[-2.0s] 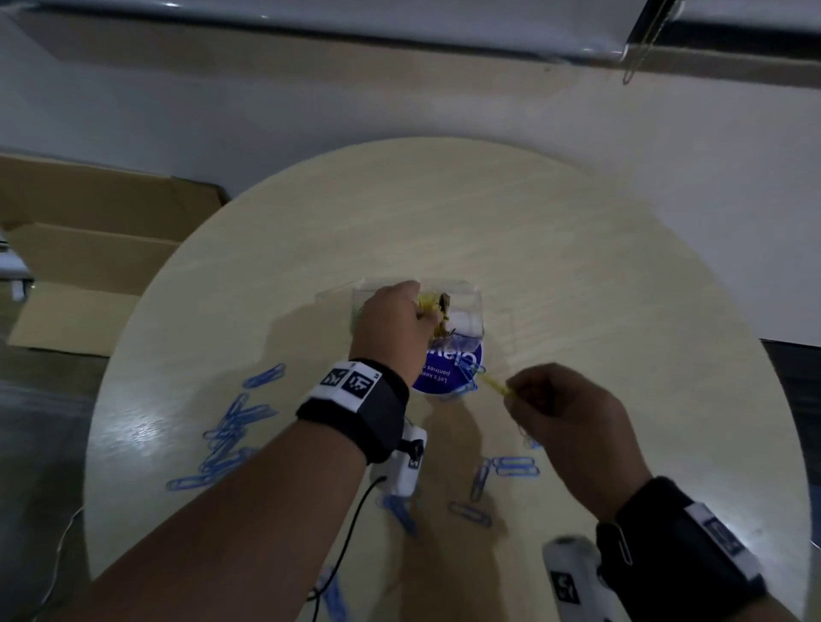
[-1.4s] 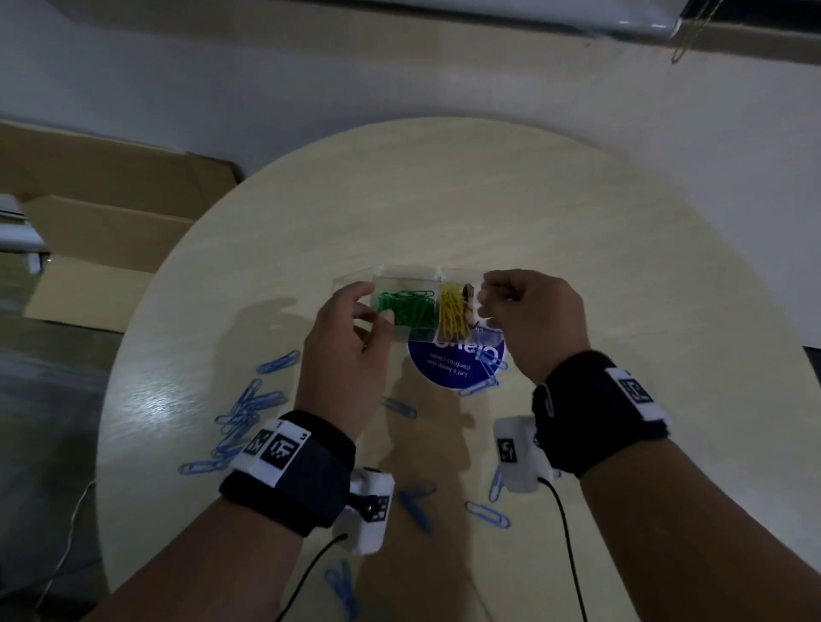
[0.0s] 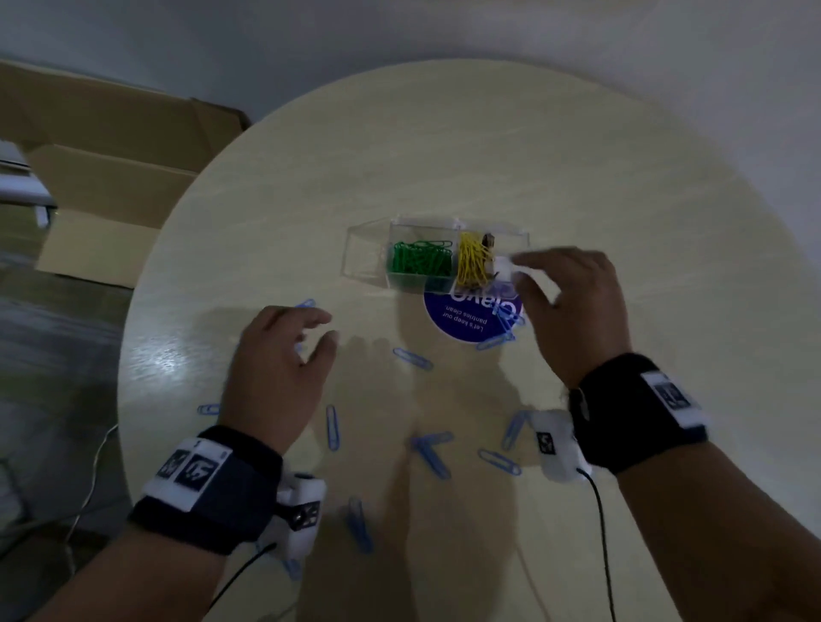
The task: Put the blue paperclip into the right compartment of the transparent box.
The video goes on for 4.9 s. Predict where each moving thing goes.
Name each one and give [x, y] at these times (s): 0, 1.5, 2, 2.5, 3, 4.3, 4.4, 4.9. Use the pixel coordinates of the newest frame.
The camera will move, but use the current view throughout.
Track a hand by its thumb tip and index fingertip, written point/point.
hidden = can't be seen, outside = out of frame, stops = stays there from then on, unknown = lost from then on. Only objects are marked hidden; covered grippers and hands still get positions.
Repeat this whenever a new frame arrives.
bunch of blue paperclips: hidden [466, 412] [456, 381] [450, 381] [450, 394] [549, 263] [539, 239] [508, 266]
bunch of blue paperclips: hidden hidden [285, 535] [359, 407] [362, 400] hidden hidden hidden
left hand: [332, 332]/[332, 317] [372, 521]/[365, 513] [302, 542]/[272, 539] [354, 429]/[358, 399] [349, 406]/[352, 397] [439, 219]/[442, 222] [418, 248]/[420, 250] [493, 283]/[474, 210]
right hand: [516, 277]/[513, 262] [490, 468]/[477, 458] [477, 421]/[477, 373] [456, 403]/[457, 372] [459, 410]/[452, 398] [545, 280]/[551, 275] [532, 253]/[537, 251] [513, 263]/[516, 251]

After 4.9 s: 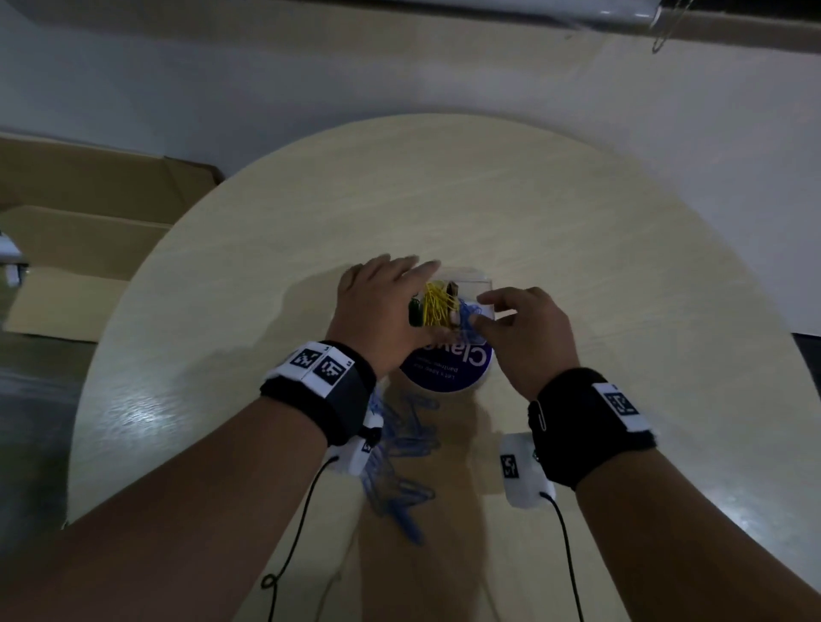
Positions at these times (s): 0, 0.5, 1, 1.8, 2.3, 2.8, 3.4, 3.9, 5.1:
bunch of blue paperclips: hidden hidden hidden [432, 435] [432, 460] [504, 346] hidden hidden hidden
bunch of blue paperclips: hidden hidden hidden [328, 437] [336, 442] [339, 431] [459, 275] hidden hidden
bunch of blue paperclips: hidden hidden hidden hidden hidden hidden hidden [376, 422] [354, 419]
left hand: [457, 334]/[435, 261] [448, 324]/[452, 283] [435, 317]/[446, 298] [322, 414]/[321, 397] [307, 486]/[302, 473] [329, 451]/[324, 452] [450, 290]/[453, 300] [402, 293]/[408, 294] [366, 414]/[362, 401]
right hand: [477, 312]/[479, 298] [475, 317]/[476, 300] [472, 320]/[471, 310] [437, 446]/[434, 426] [441, 466]/[437, 453] [494, 358]/[498, 355] [533, 293]/[540, 288] [492, 305]/[487, 296] [478, 289]/[482, 289]

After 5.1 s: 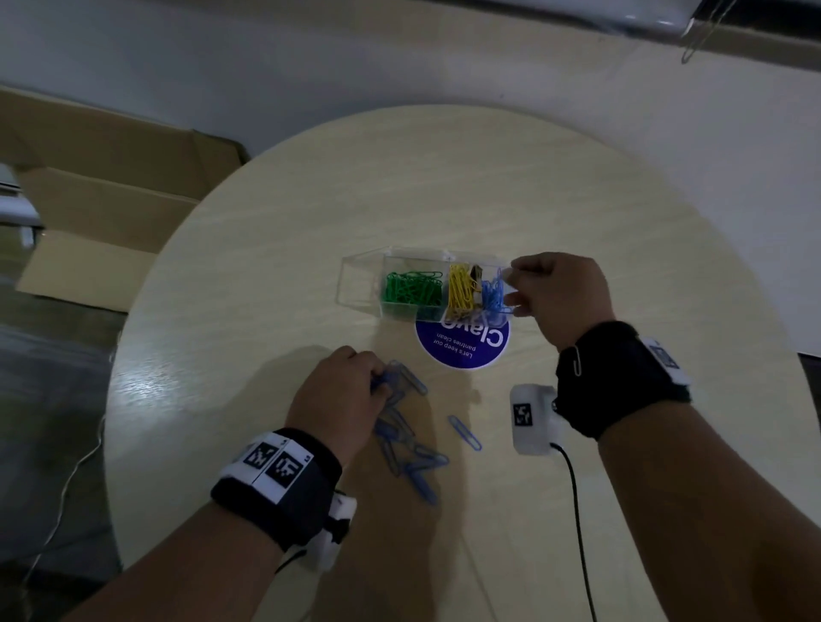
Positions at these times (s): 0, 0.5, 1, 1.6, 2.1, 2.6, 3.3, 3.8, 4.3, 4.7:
bunch of blue paperclips: [384, 381] [373, 386] [376, 408] [491, 271] [516, 276] hidden hidden hidden hidden hidden
bunch of blue paperclips: [421, 480] [421, 480] [435, 469] [506, 481] [542, 418] [509, 279] hidden hidden hidden hidden
blue paperclip: hidden hidden hidden hidden hidden [503, 349] [479, 375] [523, 283] hidden hidden
blue paperclip: [412, 378] [412, 378] [412, 378] [412, 378] [412, 378] [412, 378] [380, 390] [396, 379] hidden hidden
left hand: [390, 381]/[386, 370] [372, 392]/[372, 382] [372, 406]/[373, 405] [481, 277]/[477, 288] [505, 251]/[496, 259] [404, 347]/[413, 347] [369, 387]/[365, 389] [390, 384]/[395, 389] [500, 265]/[489, 254] [383, 443]/[387, 425]
right hand: [505, 271]/[508, 272] [445, 447]/[457, 423] [444, 488]/[436, 478] [501, 498]/[486, 482] [539, 432]/[534, 423] [515, 266]/[508, 266] [485, 382]/[491, 377] [521, 308]/[524, 304] [555, 327]/[554, 325] [421, 476]/[437, 452]

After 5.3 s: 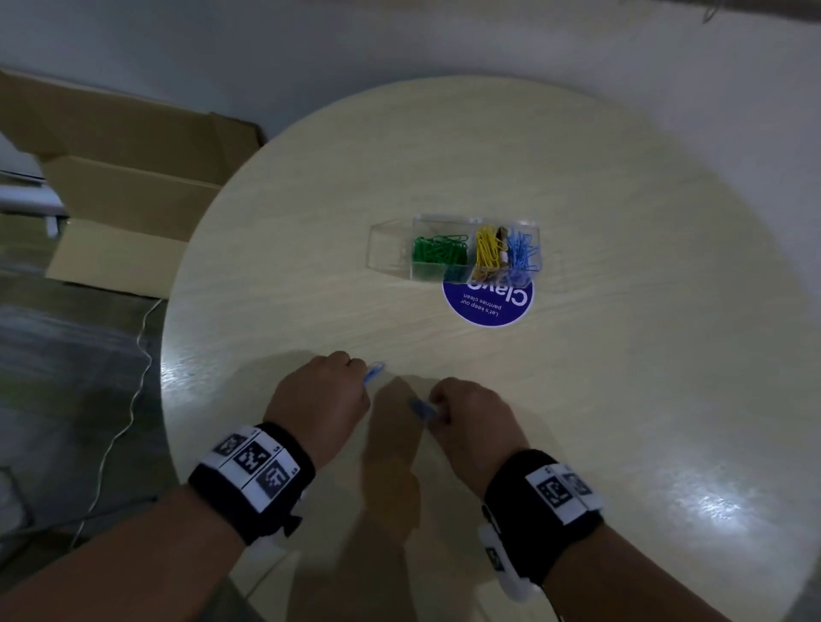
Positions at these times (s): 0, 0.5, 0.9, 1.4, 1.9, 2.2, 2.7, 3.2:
bunch of blue paperclips: [373, 373] [442, 315] [524, 240] hidden hidden hidden hidden hidden
bunch of blue paperclips: [425, 409] [491, 396] [573, 287] [532, 232] hidden hidden hidden hidden
left hand: [346, 413]/[344, 406] [436, 330]/[427, 334] [533, 235]/[523, 230] [451, 208]/[453, 205] [413, 227]/[415, 231] [405, 214]/[411, 221] [411, 207]/[418, 213] [420, 206]/[431, 207]
right hand: [432, 410]/[433, 398] [500, 409]/[494, 400] [579, 301]/[587, 292] [534, 234]/[539, 230] [534, 241]/[527, 241] [535, 242]/[531, 240] [527, 245]/[524, 241] [551, 206]/[524, 219]

